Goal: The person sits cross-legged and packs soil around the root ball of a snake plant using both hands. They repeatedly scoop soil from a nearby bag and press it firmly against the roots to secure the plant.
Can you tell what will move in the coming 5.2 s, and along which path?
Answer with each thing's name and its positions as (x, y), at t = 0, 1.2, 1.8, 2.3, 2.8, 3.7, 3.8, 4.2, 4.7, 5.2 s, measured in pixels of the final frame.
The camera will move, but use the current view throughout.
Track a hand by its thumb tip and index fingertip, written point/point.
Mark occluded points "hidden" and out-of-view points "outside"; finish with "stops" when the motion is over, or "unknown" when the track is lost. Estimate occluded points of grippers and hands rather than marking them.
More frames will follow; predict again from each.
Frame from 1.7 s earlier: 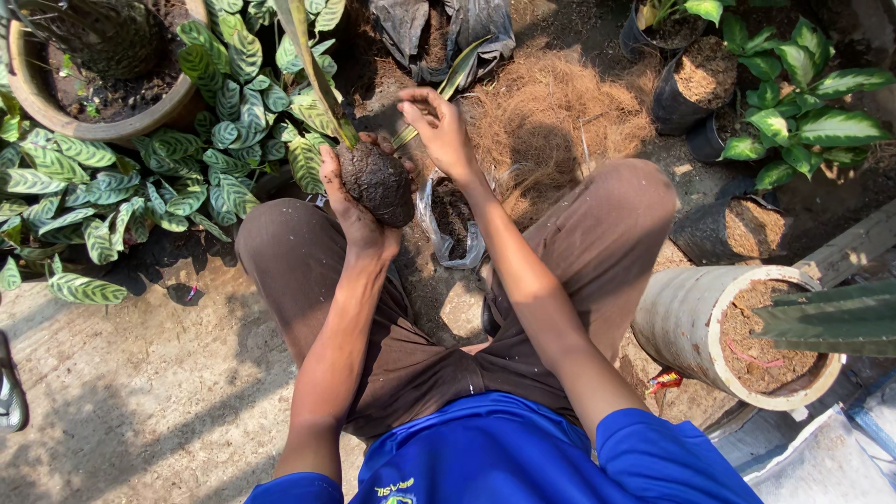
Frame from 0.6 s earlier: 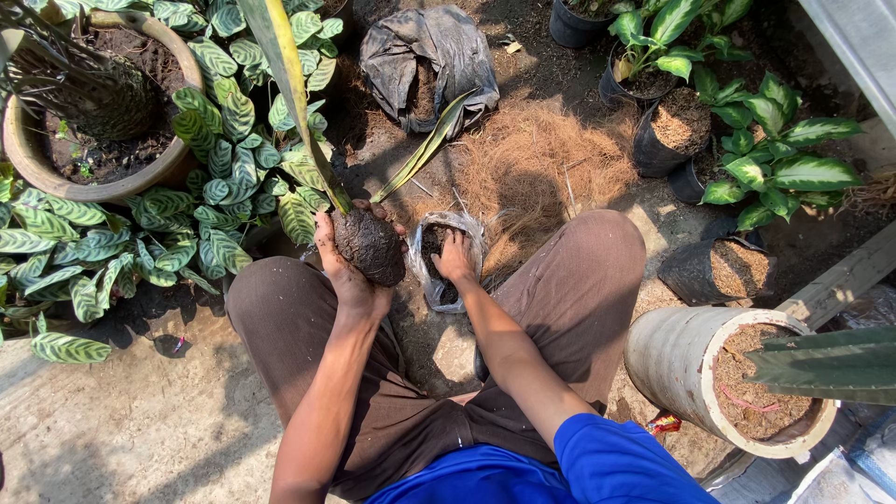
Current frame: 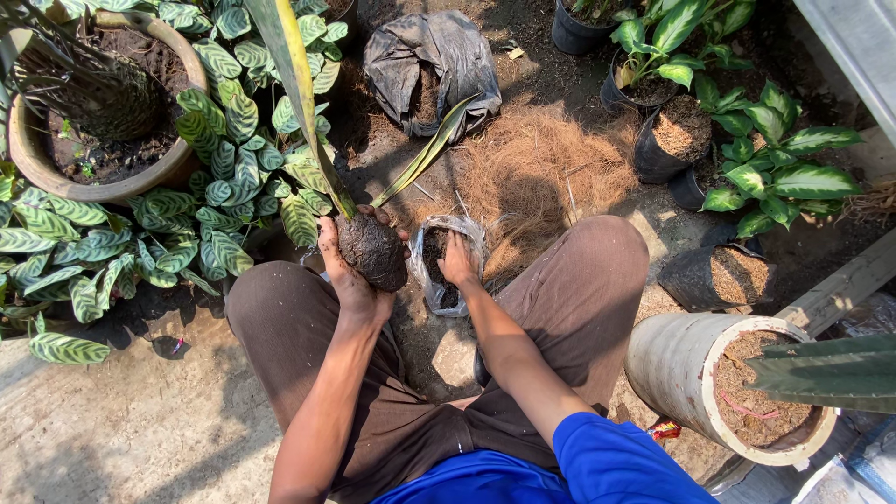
right hand: (439, 262)/(453, 230) (445, 257)/(452, 239) (442, 255)/(447, 238) (437, 251)/(446, 243) (440, 228)/(447, 227) (445, 232)/(441, 249) (450, 228)/(443, 244) (447, 230)/(438, 237) (444, 233)/(439, 246) (444, 229)/(431, 237)

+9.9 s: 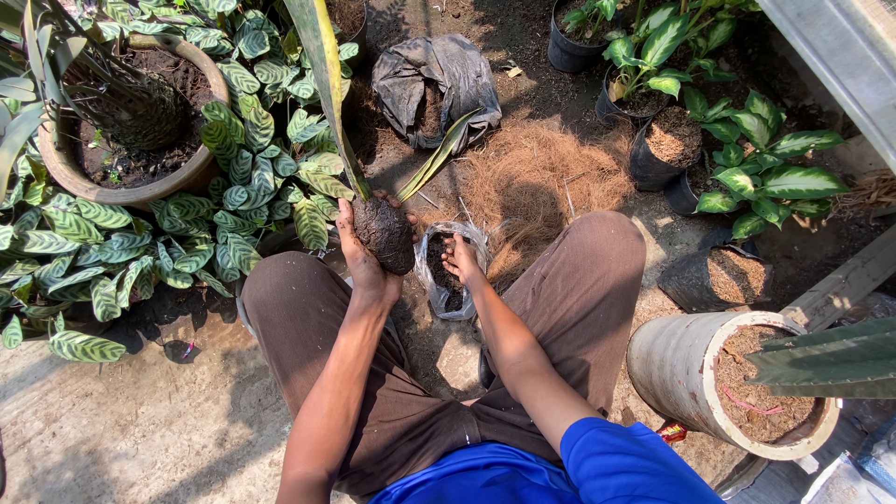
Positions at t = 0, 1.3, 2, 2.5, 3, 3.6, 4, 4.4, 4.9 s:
snake plant with soil root ball: (379, 227) (379, 227) (379, 226) (379, 225) (378, 216) (380, 171) (375, 180) stops
clump of dark soil: hidden hidden hidden (443, 233) (437, 143) (434, 154) hidden hidden hidden
left hand: (336, 206)/(382, 198) (336, 204)/(382, 197) (335, 204)/(381, 198) (338, 202)/(383, 197) (331, 192)/(379, 184) (328, 145)/(374, 131) (335, 164)/(369, 151) (352, 177)/(376, 161) (347, 179)/(366, 186)
right hand: (455, 230)/(444, 240) (455, 230)/(446, 240) (459, 234)/(448, 243) (449, 219)/(441, 226) (441, 136)/(437, 127) (414, 174)/(419, 142) (398, 207)/(407, 178) (385, 217)/(393, 189) (386, 217)/(385, 197)

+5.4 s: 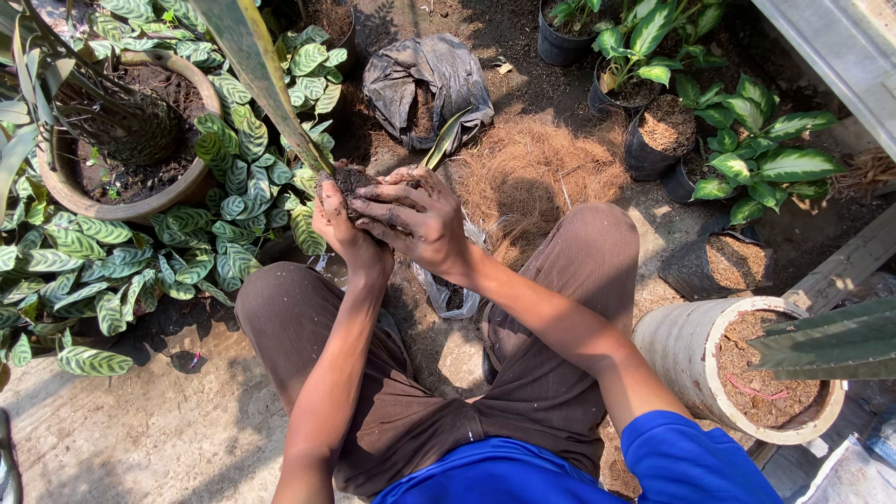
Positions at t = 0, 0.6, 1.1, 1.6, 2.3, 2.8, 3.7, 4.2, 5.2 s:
left hand: (327, 188)/(346, 177) (316, 199)/(338, 187) (309, 211)/(336, 191) (324, 198)/(334, 178) (314, 199)/(339, 177) (332, 190)/(344, 175) (336, 198)/(350, 192) (330, 190)/(350, 176) (329, 188)/(346, 173)
right hand: (368, 229)/(362, 206) (368, 224)/(362, 200) (373, 207)/(377, 180) (368, 215)/(373, 176) (374, 215)/(378, 182) (372, 212)/(376, 182) (372, 212)/(378, 194) (368, 218)/(374, 188) (364, 229)/(366, 183)

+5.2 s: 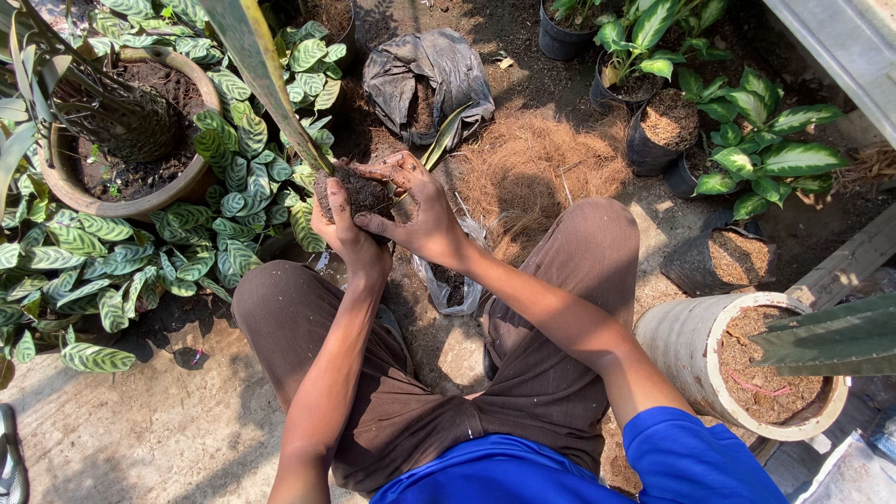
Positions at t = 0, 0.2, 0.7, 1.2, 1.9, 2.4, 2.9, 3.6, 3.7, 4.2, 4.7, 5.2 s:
left hand: (331, 182)/(348, 167) (324, 181)/(344, 170) (315, 181)/(340, 176) (298, 208)/(339, 172) (338, 188)/(348, 184) (336, 184)/(344, 173) (323, 195)/(351, 184) (302, 202)/(336, 184) (307, 201)/(333, 181) (312, 192)/(347, 174) (325, 196)/(353, 202) (355, 190)/(359, 183)
right hand: (366, 224)/(368, 178) (365, 222)/(368, 170) (368, 220)/(377, 188) (370, 208)/(374, 180) (367, 219)/(378, 178) (367, 223)/(376, 168) (368, 222)/(377, 170) (369, 218)/(390, 164) (371, 217)/(385, 173) (373, 213)/(384, 171) (370, 210)/(382, 168) (374, 204)/(382, 178)

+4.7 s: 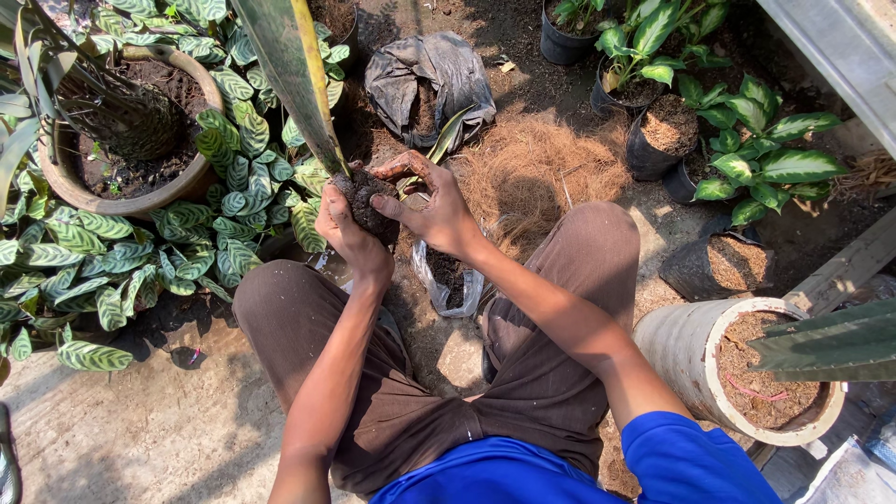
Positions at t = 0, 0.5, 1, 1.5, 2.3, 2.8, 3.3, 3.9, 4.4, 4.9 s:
left hand: (329, 194)/(356, 201) (359, 189)/(363, 182) (347, 180)/(344, 166) (350, 182)/(351, 162) (308, 192)/(348, 177) (336, 187)/(345, 169) (306, 206)/(344, 175) (327, 186)/(347, 172) (338, 183)/(353, 177) (294, 200)/(336, 165)
right hand: (374, 209)/(387, 167) (378, 203)/(385, 177) (369, 216)/(379, 168) (373, 212)/(388, 176) (369, 219)/(385, 178) (371, 218)/(386, 179) (371, 217)/(392, 191) (372, 223)/(381, 168) (368, 223)/(383, 182) (370, 223)/(374, 170)

